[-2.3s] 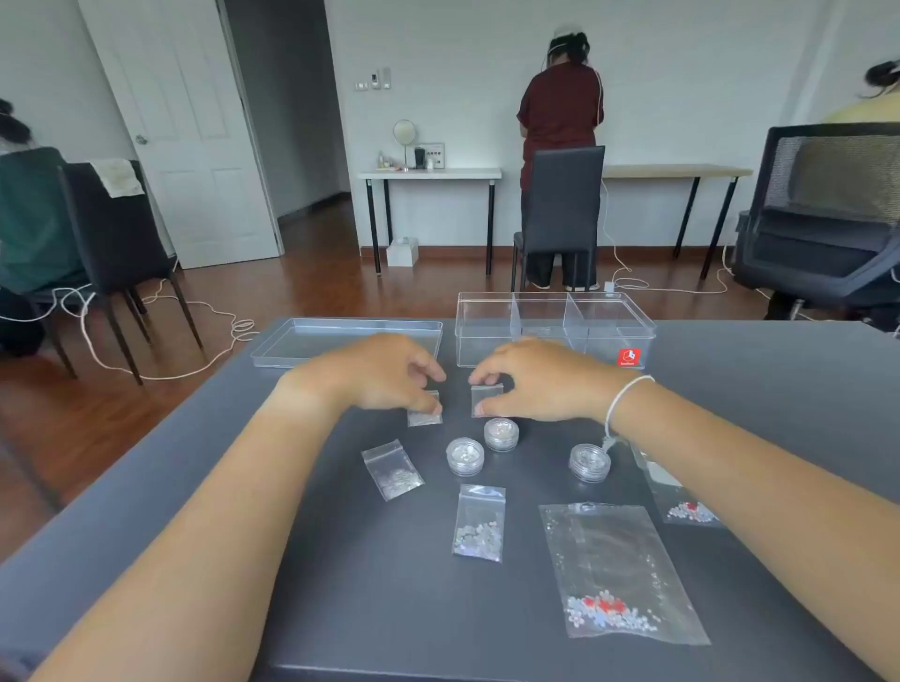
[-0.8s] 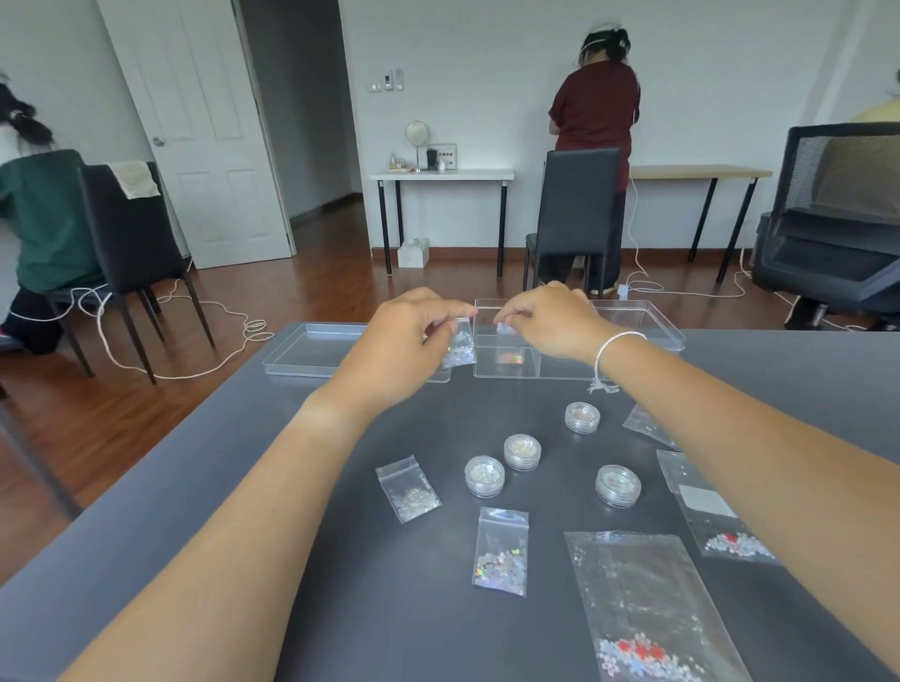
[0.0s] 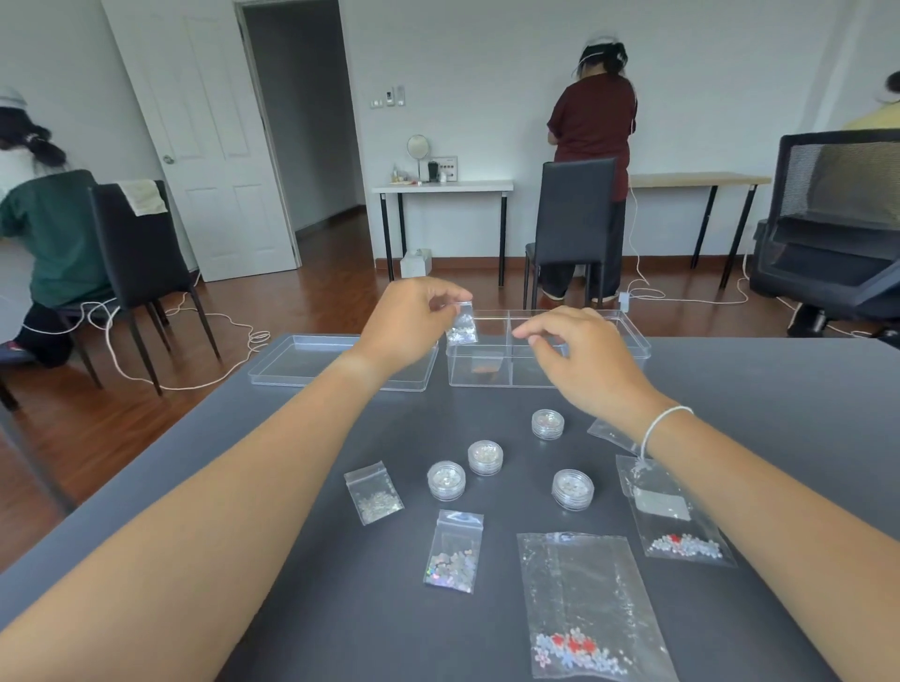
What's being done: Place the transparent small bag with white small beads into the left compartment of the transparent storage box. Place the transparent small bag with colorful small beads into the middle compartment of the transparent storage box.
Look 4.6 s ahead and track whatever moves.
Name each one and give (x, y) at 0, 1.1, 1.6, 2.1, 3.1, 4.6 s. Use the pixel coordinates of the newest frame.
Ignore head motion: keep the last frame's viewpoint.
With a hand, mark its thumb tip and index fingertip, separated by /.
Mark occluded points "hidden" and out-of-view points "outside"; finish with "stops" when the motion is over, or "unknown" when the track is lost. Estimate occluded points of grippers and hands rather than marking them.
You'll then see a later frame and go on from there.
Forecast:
small zip bag of whitish sequins: (373, 494) (373, 494) (377, 495) (374, 492) (473, 314) hidden
small zip bag of colorful beads: (454, 551) (454, 551) (454, 550) (458, 548) (515, 356) (489, 332)
left hand: (453, 304)/(469, 296) (413, 385)/(429, 375) (387, 484)/(405, 449) (386, 478)/(400, 467) (458, 292)/(472, 291) (465, 471)/(465, 443)
right hand: (536, 333)/(513, 335) (441, 422)/(428, 425) (426, 567)/(400, 524) (435, 572)/(429, 541) (506, 343)/(519, 344) (507, 307)/(477, 302)

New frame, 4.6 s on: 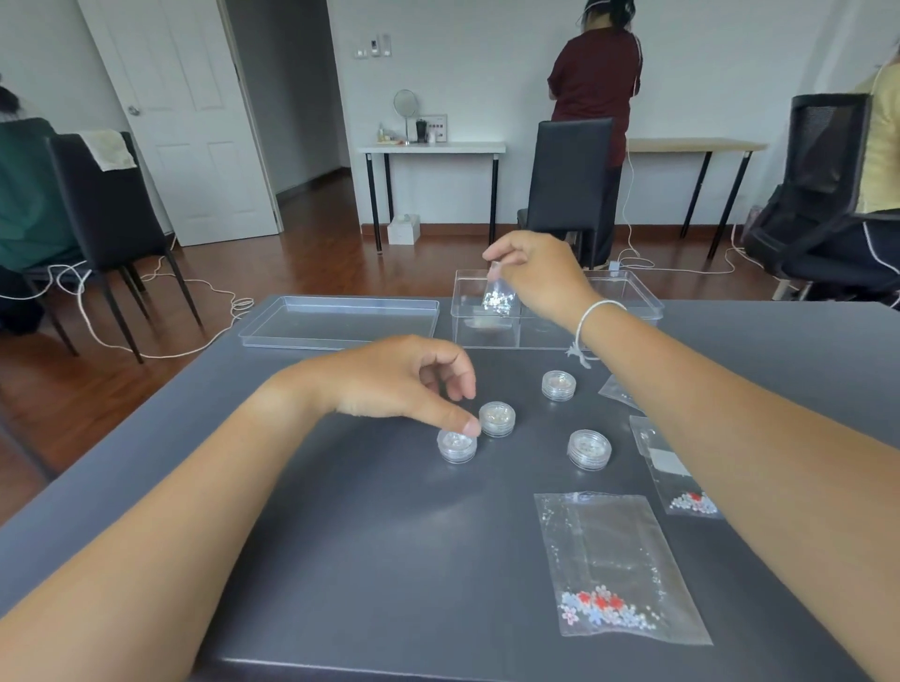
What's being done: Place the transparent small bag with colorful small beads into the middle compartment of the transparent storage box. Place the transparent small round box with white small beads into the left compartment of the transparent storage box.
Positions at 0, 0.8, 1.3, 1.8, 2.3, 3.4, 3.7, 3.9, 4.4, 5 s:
small zip bag of colorful beads: (496, 291) (493, 318) stops
small round clear bead jar: (457, 443) (450, 418) (449, 404) (483, 300) (535, 292) (529, 308) stops
small round clear bead jar: (496, 418) (496, 418) (496, 411) (553, 298) (568, 271) (551, 290) (552, 302) (552, 308) (557, 307) (562, 306)
left hand: (481, 432)/(478, 404) (466, 432)/(464, 408) (461, 412)/(464, 395) (497, 309)/(492, 297) (553, 293)/(547, 285) (487, 279)/(484, 262) (483, 309)/(474, 283) (482, 310)/(473, 283) (481, 310)/(470, 281) (562, 387)/(583, 365)
right hand: (516, 264)/(484, 259) (484, 385)/(484, 377) (496, 432)/(481, 403) (549, 311)/(553, 287) (561, 277)/(570, 267) (548, 289)/(555, 284) (550, 295)/(559, 292) (554, 301)/(557, 294) (546, 303)/(538, 309) (573, 473)/(563, 434)

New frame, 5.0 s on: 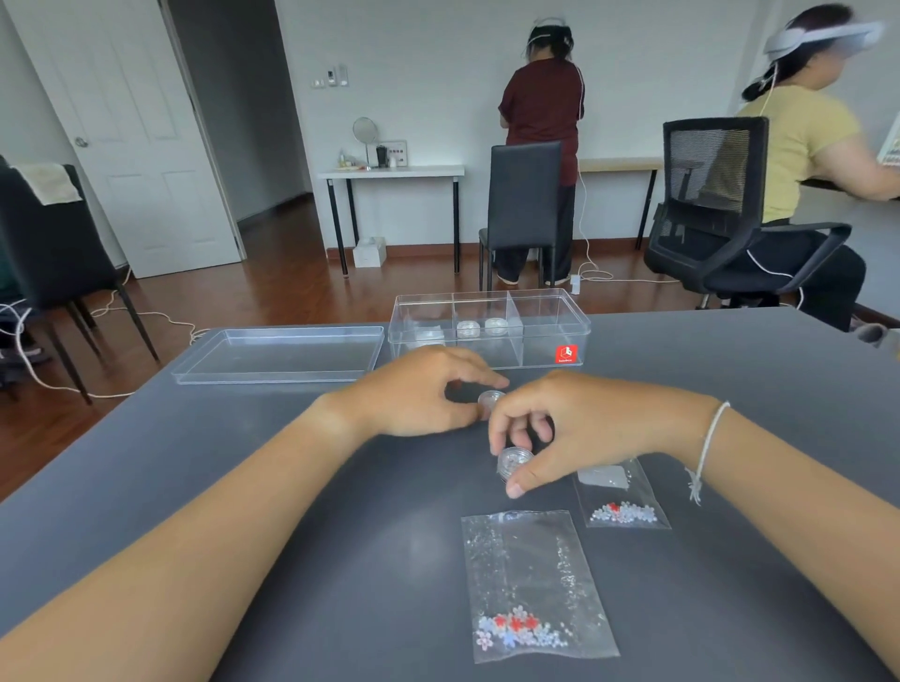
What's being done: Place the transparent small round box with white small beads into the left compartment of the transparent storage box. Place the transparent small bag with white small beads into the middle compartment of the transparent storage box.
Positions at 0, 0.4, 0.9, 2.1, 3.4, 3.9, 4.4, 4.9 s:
small round clear bead jar: (491, 404) (491, 405) (487, 391) (470, 344) stops
small round clear bead jar: (515, 463) (524, 446) (554, 397) (558, 362) (493, 344) stops
small clear bag of flower beads: (570, 401) (570, 401) (570, 401) (570, 401) (570, 401) (570, 401) (578, 400) (620, 390)
left hand: (493, 407)/(514, 384) (500, 413)/(511, 400) (496, 399)/(506, 380) (482, 346)/(484, 338) (406, 334)/(410, 310) (405, 333)/(407, 309) (553, 397)/(559, 378) (607, 464)/(605, 426)
right hand: (496, 493)/(489, 455) (509, 466)/(502, 441) (540, 413)/(534, 392) (549, 374)/(539, 352) (485, 345)/(491, 336) (548, 341)/(559, 342) (575, 410)/(592, 398) (628, 375)/(618, 365)

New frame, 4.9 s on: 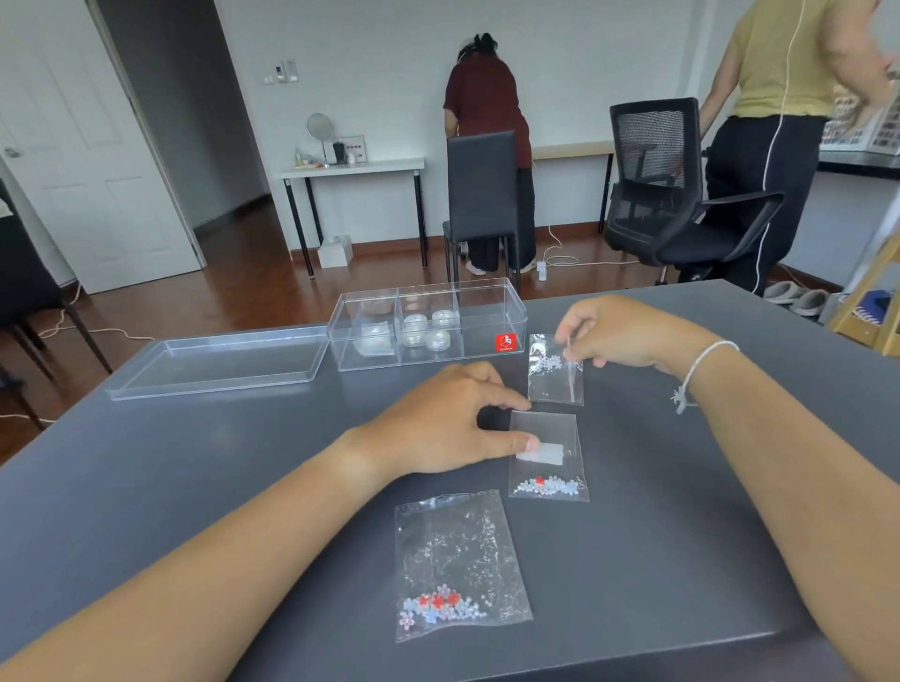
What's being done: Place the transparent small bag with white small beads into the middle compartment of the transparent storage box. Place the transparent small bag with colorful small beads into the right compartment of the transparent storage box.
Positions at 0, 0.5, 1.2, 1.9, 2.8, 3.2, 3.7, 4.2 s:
small clear bag of flower beads: (555, 370) (550, 305) (495, 293) (487, 335) hidden hidden hidden hidden
white-labeled bag of flower beads: (547, 456) (521, 434) (478, 352) (476, 276) (492, 319) (487, 334) stops
left hand: (537, 442)/(539, 406) (511, 401)/(512, 389) (453, 316)/(460, 305) (445, 244)/(455, 233) (465, 283)/(469, 278) (395, 286)/(398, 272) (366, 321)/(349, 306) (366, 321)/(349, 303)
right hand: (563, 355)/(554, 347) (577, 279)/(557, 274) (520, 267)/(497, 265) (533, 315)/(528, 300) (522, 325)/(523, 317) (522, 294)/(517, 277) (404, 464)/(387, 438) (408, 570)/(364, 508)

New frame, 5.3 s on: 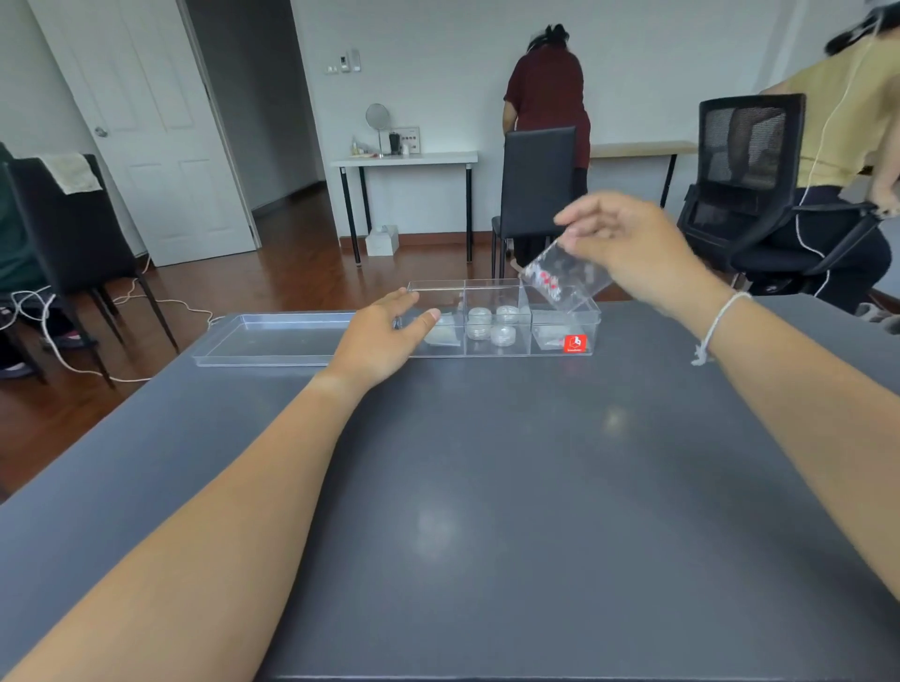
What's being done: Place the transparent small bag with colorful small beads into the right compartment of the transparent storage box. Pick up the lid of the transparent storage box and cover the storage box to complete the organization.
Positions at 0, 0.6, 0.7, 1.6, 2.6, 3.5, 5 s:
large clear bag of flower beads: (565, 274) (566, 304) (564, 315) stops
clear rectangular storage box lid: (294, 340) (294, 340) (294, 340) (294, 340) (299, 346) (360, 258) (500, 262)
left hand: (436, 310)/(420, 290) (437, 310)/(421, 288) (437, 310)/(421, 288) (399, 302)/(384, 278) (215, 367)/(222, 368) (231, 287)/(230, 239) (424, 275)/(404, 247)
right hand: (561, 241)/(554, 226) (547, 272)/(524, 265) (539, 288)/(516, 278) (493, 281)/(478, 282) (367, 359)/(347, 362) (483, 262)/(465, 259) (603, 276)/(600, 269)

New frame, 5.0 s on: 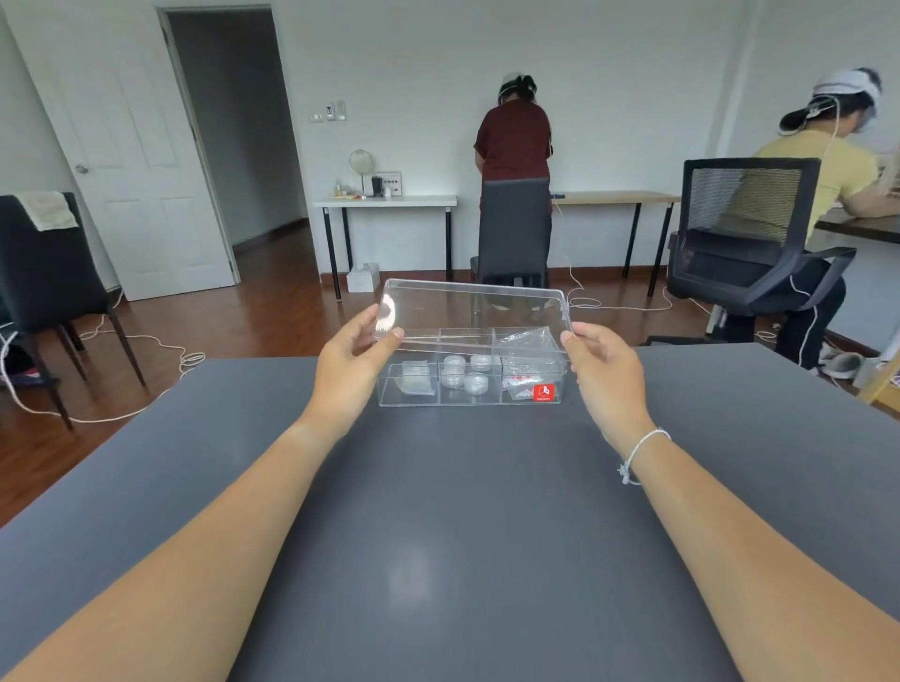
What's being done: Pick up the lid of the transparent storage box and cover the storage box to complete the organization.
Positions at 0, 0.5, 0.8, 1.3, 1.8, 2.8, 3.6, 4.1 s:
clear rectangular storage box lid: (472, 315) (469, 337) (469, 342) (470, 346) stops
left hand: (399, 329)/(381, 301) (397, 353)/(379, 323) (398, 357)/(382, 332) (397, 362)/(385, 340) (397, 367)/(376, 334) (399, 372)/(382, 335) (400, 378)/(383, 341) (398, 377)/(370, 334)
right hand: (567, 331)/(565, 324) (551, 340)/(558, 330) (548, 343)/(560, 331) (543, 349)/(557, 331) (546, 356)/(555, 334) (538, 367)/(550, 337) (536, 371)/(549, 342) (537, 372)/(566, 324)

